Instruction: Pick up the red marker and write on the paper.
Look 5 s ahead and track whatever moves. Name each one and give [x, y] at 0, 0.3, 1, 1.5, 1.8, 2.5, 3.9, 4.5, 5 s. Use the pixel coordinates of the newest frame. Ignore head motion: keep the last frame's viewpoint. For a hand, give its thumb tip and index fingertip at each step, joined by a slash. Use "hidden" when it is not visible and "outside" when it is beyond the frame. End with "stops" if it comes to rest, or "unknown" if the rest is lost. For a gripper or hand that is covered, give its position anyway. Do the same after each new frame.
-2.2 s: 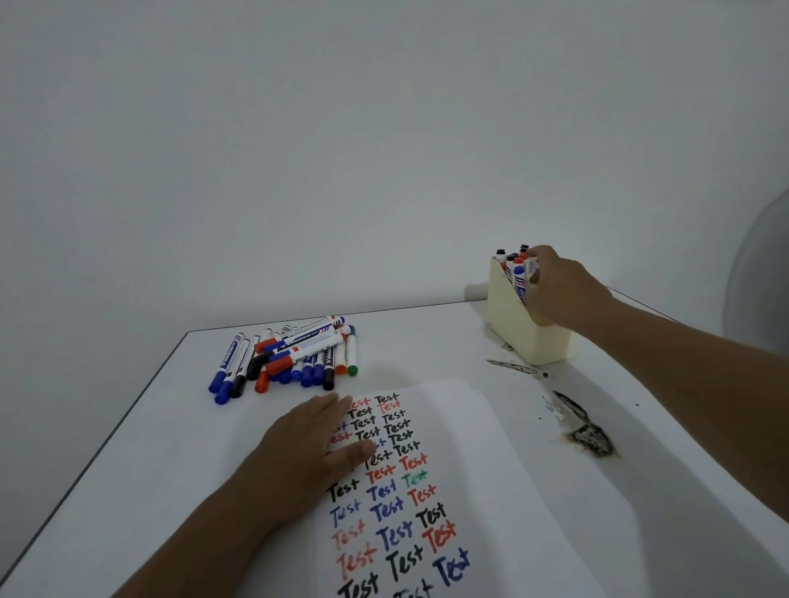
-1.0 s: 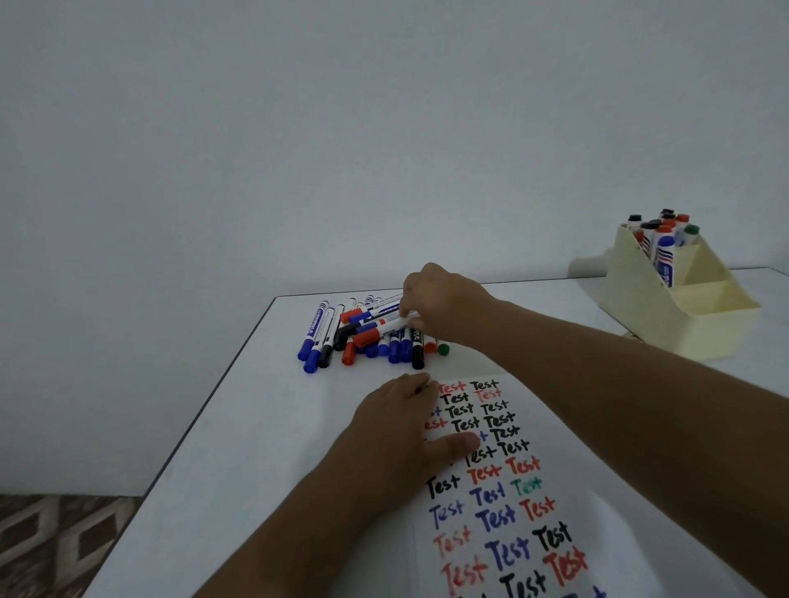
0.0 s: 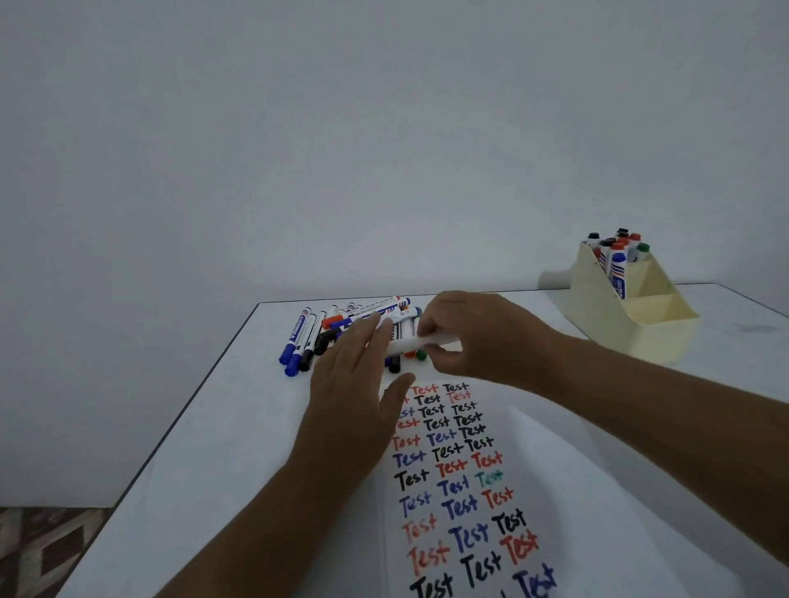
red whiteboard marker: [413, 344] [436, 355] [509, 340] [469, 386] [461, 399] [536, 386] [637, 577] [638, 578] [648, 576]
left hand: [410, 370]/[385, 322] [414, 372]/[413, 362] [420, 385]/[416, 343] [435, 391]/[424, 335] [425, 413]/[426, 341] [474, 456]/[452, 375] [467, 498]/[457, 408] stops
right hand: [428, 343]/[428, 336] [443, 355]/[438, 329] [480, 340]/[472, 324] [461, 393]/[450, 379] [471, 393]/[463, 399] [504, 384]/[499, 370] outside outside [539, 597]/outside

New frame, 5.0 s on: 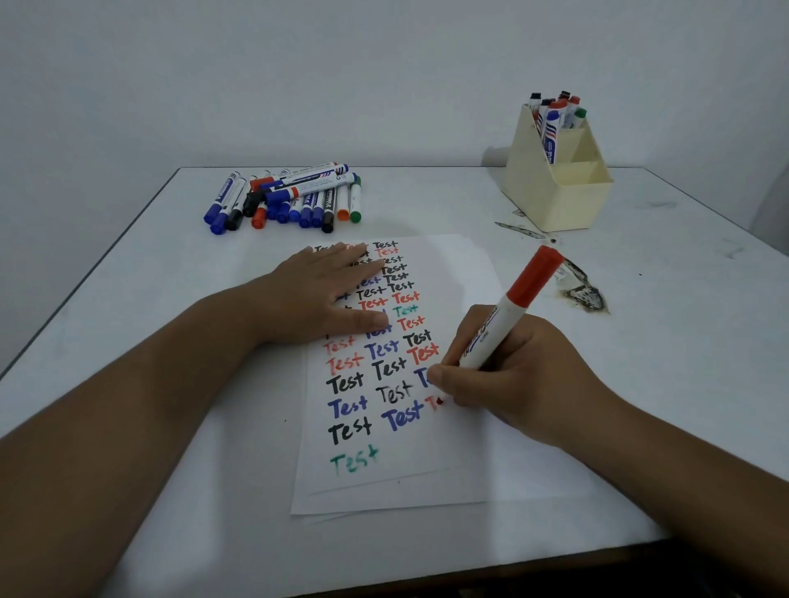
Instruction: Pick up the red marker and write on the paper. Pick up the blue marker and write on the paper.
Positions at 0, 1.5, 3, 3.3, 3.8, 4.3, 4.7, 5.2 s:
red whiteboard marker: [498, 325] [479, 288] [439, 220] [423, 223] [408, 214] [446, 203] [609, 95] [579, 154]
left hand: [382, 322]/[383, 259] [386, 324]/[374, 235] [377, 252]/[389, 216] [367, 239]/[382, 201] [350, 223]/[359, 222] [393, 269]/[388, 219] [391, 289]/[372, 238] [390, 287]/[372, 244]
right hand: [426, 372]/[449, 371] [440, 313]/[450, 272] [437, 226]/[433, 215] [405, 230]/[407, 213] [397, 224]/[393, 206] [447, 210]/[468, 178] [605, 92]/[631, 38] [553, 163]/[574, 121]

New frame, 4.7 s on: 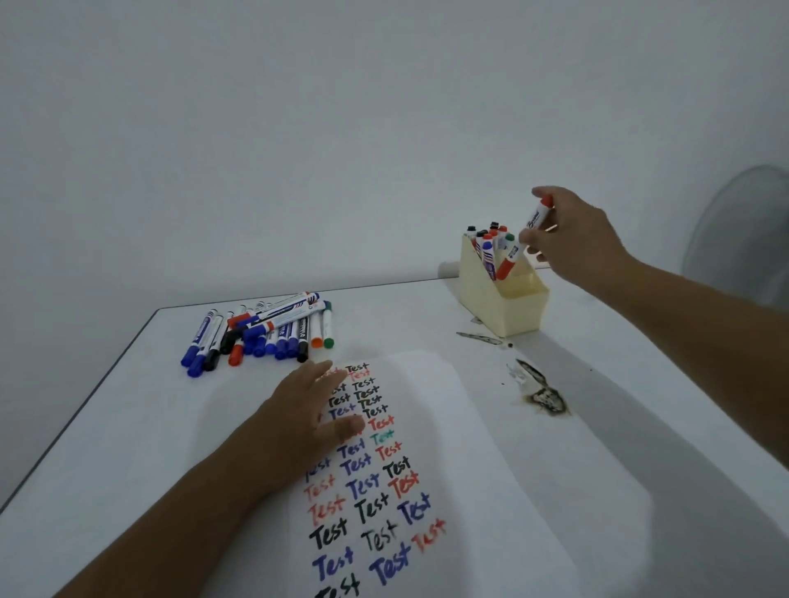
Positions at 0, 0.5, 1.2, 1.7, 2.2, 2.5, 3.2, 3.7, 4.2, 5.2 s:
red whiteboard marker: [525, 237] [515, 275] stops
blue marker with red lettering: [285, 319] [285, 319] [285, 319] [284, 322] [304, 310] [305, 316] [335, 315] [333, 327] [329, 310] [364, 350]
left hand: [367, 420]/[346, 366] [367, 417]/[347, 370] [339, 396]/[309, 364] [325, 386]/[297, 360] [293, 354]/[266, 315] [292, 340]/[284, 312] [319, 335]/[327, 336] [315, 348]/[319, 354] [331, 356]/[321, 321] [320, 374]/[317, 313]
right hand: [522, 232]/[532, 195] [496, 282]/[505, 248] [334, 302]/[325, 293] [321, 306]/[318, 303] [342, 289]/[339, 289] [336, 289]/[331, 282] [340, 305]/[326, 308] [331, 316]/[328, 312] [333, 294]/[323, 292] [374, 353]/[352, 345]

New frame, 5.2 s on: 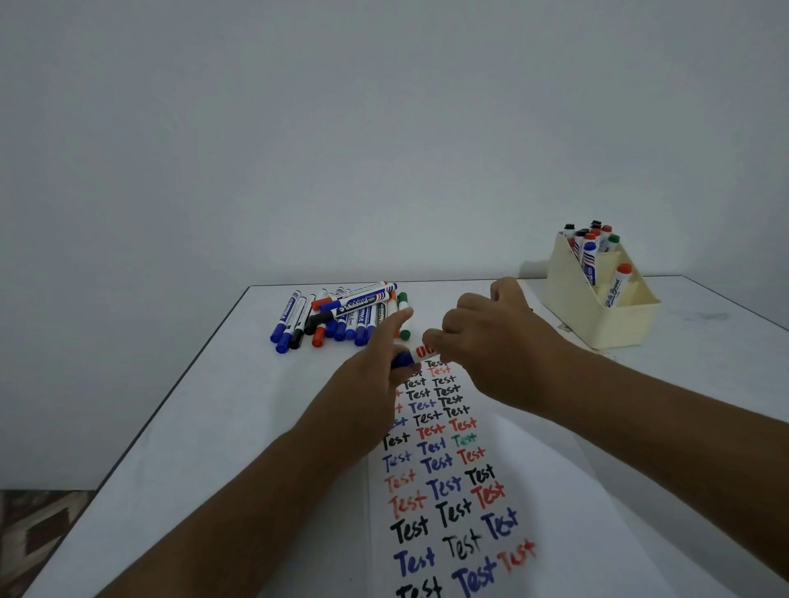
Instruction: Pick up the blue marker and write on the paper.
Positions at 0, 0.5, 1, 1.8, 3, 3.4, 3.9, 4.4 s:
blue marker with red lettering: [451, 348] [454, 354] [585, 408] [590, 488] [601, 483] [603, 477] [508, 402] [484, 380]
left hand: [404, 367]/[405, 305] [430, 374]/[418, 305] [444, 440]/[433, 367] [442, 446]/[436, 378] [441, 447]/[435, 379] [442, 448]/[435, 380] [458, 414]/[420, 308] [455, 388]/[456, 368]
right hand: [460, 352]/[437, 341] [460, 365]/[446, 361] [544, 442]/[556, 384] [523, 552]/[539, 535] [530, 543]/[549, 536] [533, 531]/[553, 530] [529, 440]/[532, 411] [494, 385]/[502, 375]

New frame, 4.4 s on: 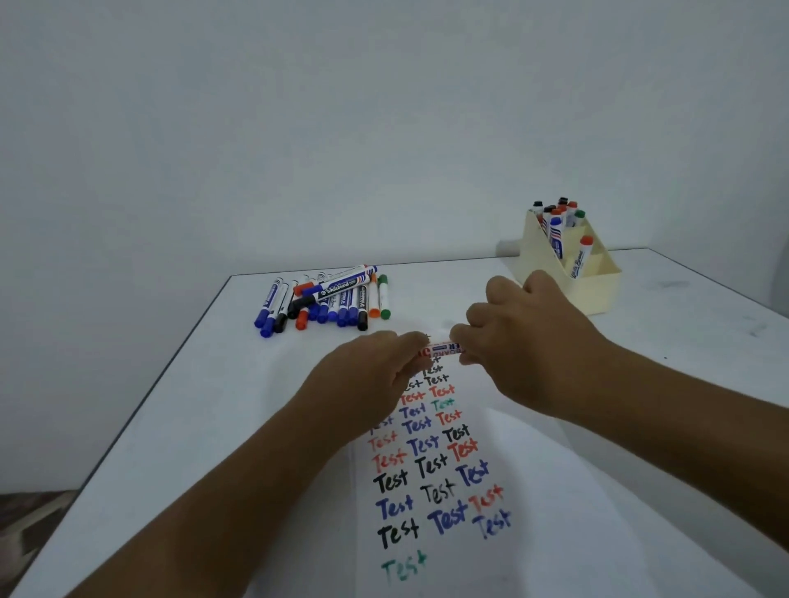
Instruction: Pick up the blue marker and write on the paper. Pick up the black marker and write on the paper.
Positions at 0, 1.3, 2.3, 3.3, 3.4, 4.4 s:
blue marker with red lettering: [454, 346] [431, 307] [602, 160] [569, 237] stops
left hand: [428, 356]/[429, 338] [401, 335]/[402, 283] [413, 377]/[389, 332] [416, 377]/[391, 336] [415, 376]/[389, 334] [388, 336]/[366, 299]
right hand: [464, 351]/[472, 341] [403, 328]/[406, 318] [607, 161]/[627, 101] [456, 216]/[440, 207] [418, 242]/[400, 240] [350, 278]/[348, 274]

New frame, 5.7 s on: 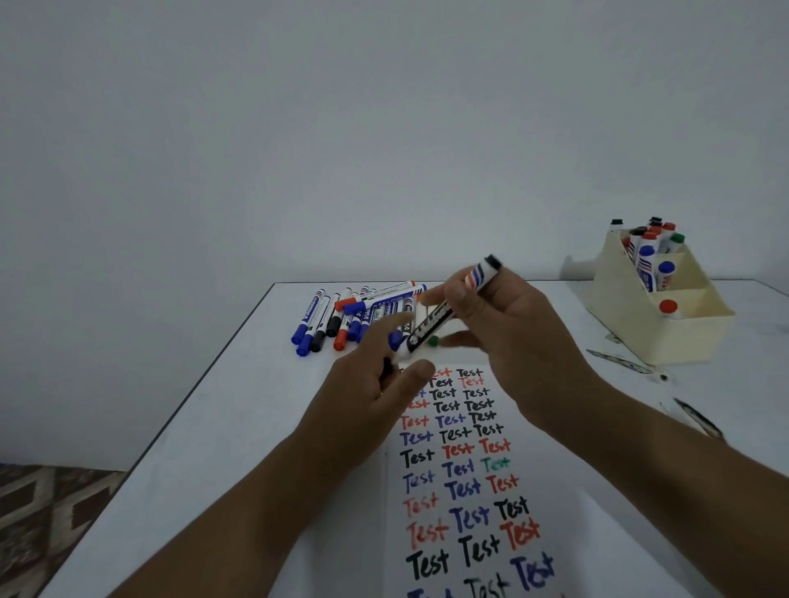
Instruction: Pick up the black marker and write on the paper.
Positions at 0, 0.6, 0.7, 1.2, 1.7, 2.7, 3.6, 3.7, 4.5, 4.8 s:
black whiteboard marker: [445, 309] [465, 343] [458, 343] [455, 361] [461, 366] [457, 356] [699, 557] outside outside outside
left hand: [428, 352]/[419, 320] [409, 353]/[404, 308] [410, 355]/[409, 306] [412, 374]/[421, 311] [425, 377]/[431, 311] [432, 352]/[424, 342] [464, 459]/[456, 386] stops
right hand: [452, 283]/[437, 293] [441, 351]/[438, 330] [437, 350]/[439, 331] [447, 378]/[444, 353] [460, 376]/[446, 362] [453, 358]/[454, 348] [609, 594]/[594, 515] outside/[612, 591] outside outside

